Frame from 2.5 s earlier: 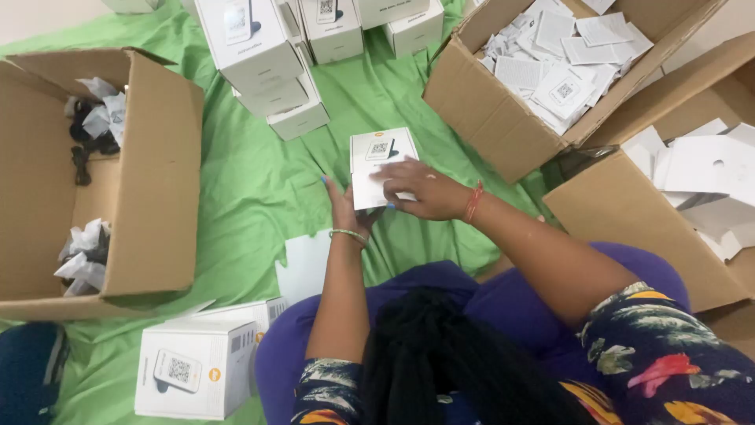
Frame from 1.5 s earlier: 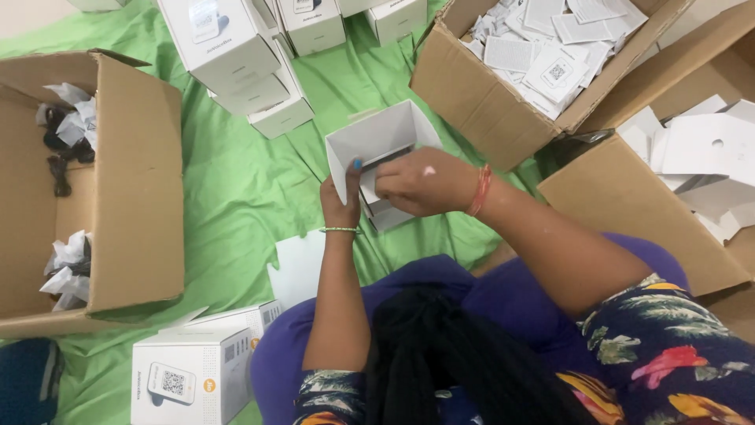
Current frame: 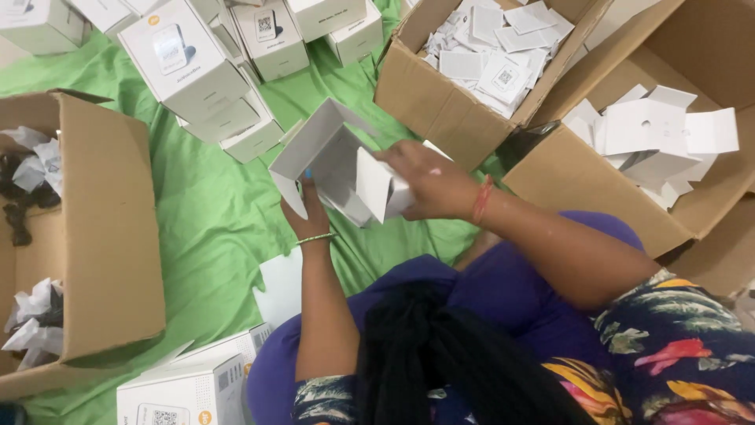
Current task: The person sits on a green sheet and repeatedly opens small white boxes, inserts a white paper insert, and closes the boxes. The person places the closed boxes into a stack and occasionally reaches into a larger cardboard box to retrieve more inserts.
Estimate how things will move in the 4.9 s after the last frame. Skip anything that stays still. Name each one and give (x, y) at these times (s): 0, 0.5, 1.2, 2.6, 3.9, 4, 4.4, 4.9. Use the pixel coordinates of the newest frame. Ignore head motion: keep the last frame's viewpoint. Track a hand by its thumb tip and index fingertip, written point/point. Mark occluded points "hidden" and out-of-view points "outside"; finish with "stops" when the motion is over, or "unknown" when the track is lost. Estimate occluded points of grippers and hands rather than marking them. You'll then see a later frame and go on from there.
white product box with QR code: (330, 168) (349, 202) stops
white cardboard insert with round hole: (387, 185) (539, 54) (484, 89) (446, 112) (651, 127) (647, 128) (653, 146) (653, 146)
white cardboard insert with slots: hidden (552, 111) (478, 136) (420, 176) (510, 118) (513, 119) (561, 117) outside
white Jio paper leaflets: hidden (428, 125) (396, 158) (388, 229) (436, 184) (433, 185) (444, 192) (512, 166)
left hand: (307, 174)/(302, 165) (332, 192)/(342, 173) (416, 130)/(428, 124) (367, 158)/(396, 133) (473, 132)/(487, 120) (497, 128)/(508, 114) (511, 115)/(516, 97) (652, 113)/(666, 92)
right hand: (411, 214)/(376, 165) (529, 99)/(535, 19) (512, 124)/(465, 89) (437, 130)/(410, 115) (598, 164)/(613, 129) (589, 164)/(605, 125) (582, 104)/(582, 63) outside

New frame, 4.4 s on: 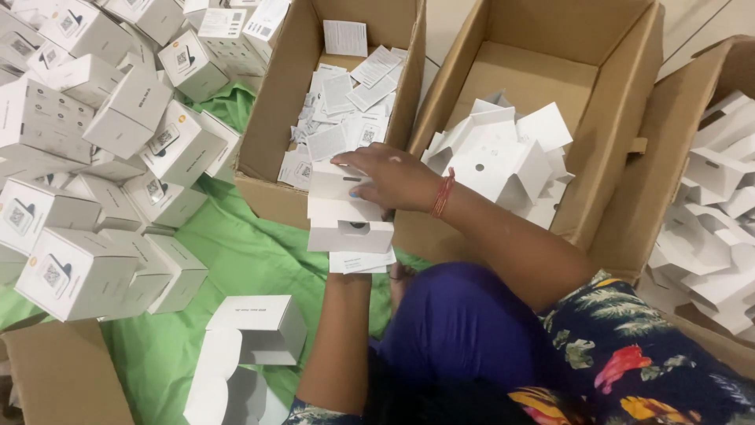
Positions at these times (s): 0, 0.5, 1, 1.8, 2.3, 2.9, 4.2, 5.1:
white product box with QR code: (248, 345) (248, 345) (248, 345) (248, 345) (273, 362) (261, 293) (229, 337) (235, 328)
white cardboard insert with slots: (349, 208) (675, 95) outside hidden hidden hidden hidden hidden
white Jio paper leaflets: (360, 260) (391, 221) (549, 207) (347, 148) (354, 113) stops
left hand: (334, 205)/(338, 181) (408, 176)/(419, 145) (607, 161)/(632, 140) (180, 267)/(171, 253) (233, 423)/(229, 399) (256, 355)/(181, 344) (319, 222)/(284, 186) (253, 355)/(208, 350)
right hand: (355, 193)/(335, 160) (711, 100)/outside (750, 208)/outside (323, 216)/(290, 188) (289, 413)/(277, 416) (263, 333)/(254, 320) (302, 205)/(277, 173) (271, 325)/(227, 308)

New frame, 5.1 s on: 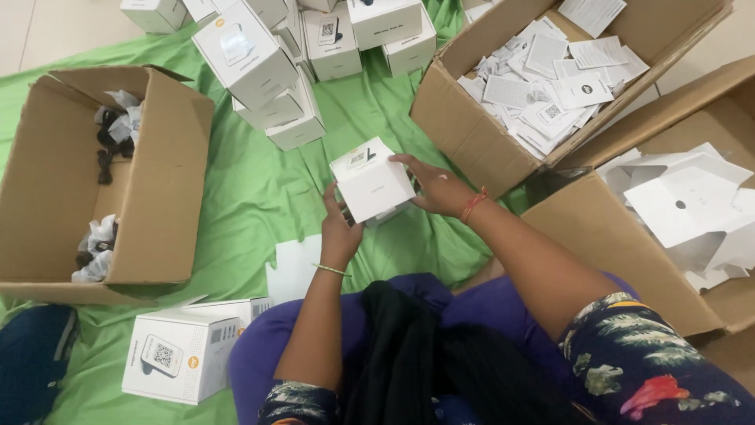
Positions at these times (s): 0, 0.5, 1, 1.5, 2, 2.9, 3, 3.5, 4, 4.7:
white product box with QR code: (372, 181) (366, 189) (369, 193) (376, 190) (372, 194) (374, 195) (374, 194) (377, 182) (381, 177) (362, 79)
left hand: (360, 214)/(327, 181) (384, 243)/(343, 191) (363, 210)/(340, 197) (372, 243)/(348, 197) (359, 237)/(339, 206) (347, 191)/(346, 175) (341, 189)/(345, 172) (383, 224)/(339, 168) (371, 201)/(358, 179) (334, 114)/(274, 114)
right hand: (408, 201)/(393, 159) (421, 223)/(398, 182) (417, 230)/(382, 185) (420, 235)/(391, 175) (421, 222)/(390, 194) (405, 181)/(393, 162) (406, 196)/(392, 167) (412, 209)/(397, 173) (406, 199)/(403, 169) (365, 142)/(358, 98)

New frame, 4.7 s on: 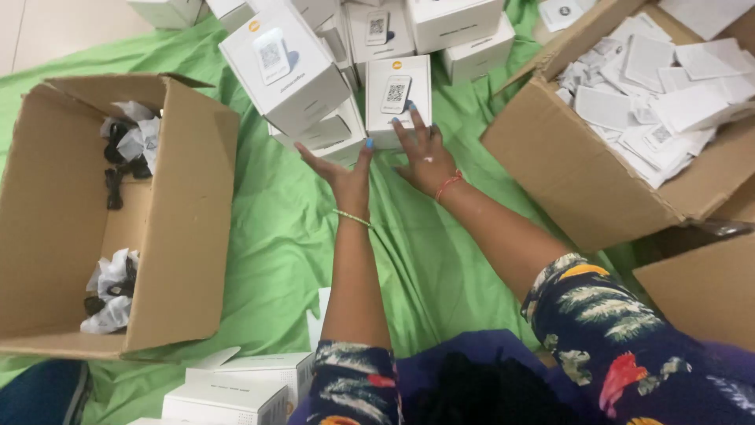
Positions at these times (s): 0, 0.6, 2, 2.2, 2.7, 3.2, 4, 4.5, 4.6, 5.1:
white product box with QR code: (398, 99) (377, 91) stops
white product box with QR code: outside outside (343, 340) (423, 254) (422, 221) (448, 205) (455, 204) stops
left hand: (370, 146)/(296, 145) (323, 166)/(254, 169) (295, 343)/(272, 319) (382, 263)/(348, 246) (396, 218)/(386, 202) (394, 222)/(392, 206) (455, 250)/(441, 201) (488, 258)/(475, 215) (480, 248)/(468, 209) (461, 239)/(468, 197)
right hand: (398, 170)/(393, 122) (354, 206)/(348, 147) (400, 356)/(380, 287) (473, 259)/(461, 213) (454, 214)/(457, 212) (489, 195)/(496, 169) (462, 230)/(467, 212) (472, 229)/(480, 216) (471, 233)/(478, 217) (474, 224)/(468, 222)

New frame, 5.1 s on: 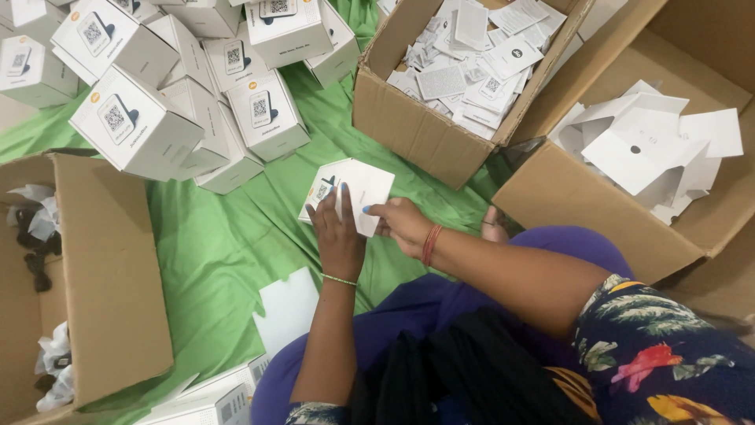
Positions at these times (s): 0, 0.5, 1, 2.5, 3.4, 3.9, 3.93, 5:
white product box with QR code: (348, 197) (346, 193) (322, 202) (318, 189) (389, 224) stops
white cardboard insert with round hole: hidden hidden (338, 215) (323, 235) (409, 159) (419, 166) (418, 166) (654, 132)
white cardboard insert with slots: hidden hidden hidden hidden (436, 195) (418, 210) (417, 210) (573, 159)
left hand: (360, 224)/(343, 186) (352, 224)/(345, 202) (285, 204)/(286, 195) (278, 198)/(285, 189) (361, 171)/(375, 155) (367, 170)/(405, 134) (367, 172)/(402, 136) (522, 128)/(598, 108)
right hand: (366, 208)/(363, 208) (370, 192)/(362, 187) (374, 238)/(365, 235) (334, 223)/(299, 210) (434, 201)/(403, 138) (438, 211)/(409, 125) (437, 209)/(410, 125) (605, 167)/(627, 99)

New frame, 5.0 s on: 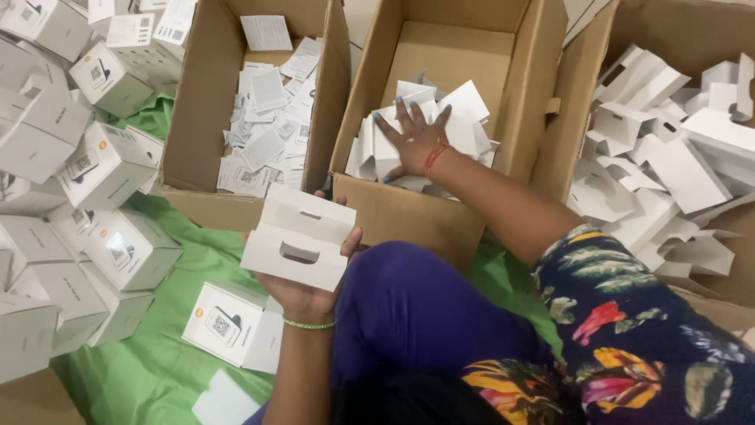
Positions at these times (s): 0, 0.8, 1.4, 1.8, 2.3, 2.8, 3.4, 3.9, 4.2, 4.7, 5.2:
white product box with QR code: (236, 328) (236, 328) (236, 328) (236, 328) (248, 329) (259, 323) (248, 324) (210, 334) (192, 337) (180, 330) (149, 343)
white cardboard insert with round hole: (407, 142) (391, 127) stops
white cardboard insert with slots: (300, 237) (505, 125) (638, 80) hidden hidden hidden hidden hidden hidden hidden hidden
small white packet: hidden (292, 268) (292, 268) (292, 268) (299, 268) (249, 266) hidden hidden hidden hidden hidden
white Jio paper leaflets: hidden hidden hidden hidden hidden hidden hidden (222, 346) (210, 345) (249, 319) (207, 324)
left hand: (238, 240)/(289, 192) (453, 117)/(491, 99) (383, 140)/(417, 131) (252, 301)/(201, 292) (238, 324)/(199, 331) (250, 325)/(207, 339) (233, 330)/(193, 348) (138, 373)/(151, 353) (142, 371)/(139, 355) (139, 369)/(134, 356) (101, 400)/(101, 377)
right hand: (389, 188)/(376, 122) (504, 159)/(517, 65) (589, 105)/(635, 63) (269, 227)/(254, 189) (298, 269)/(291, 264) (248, 272)/(244, 267) (230, 281)/(223, 253) (216, 256)/(217, 265) (228, 330)/(227, 334) (270, 329)/(215, 306) (217, 330)/(195, 309)

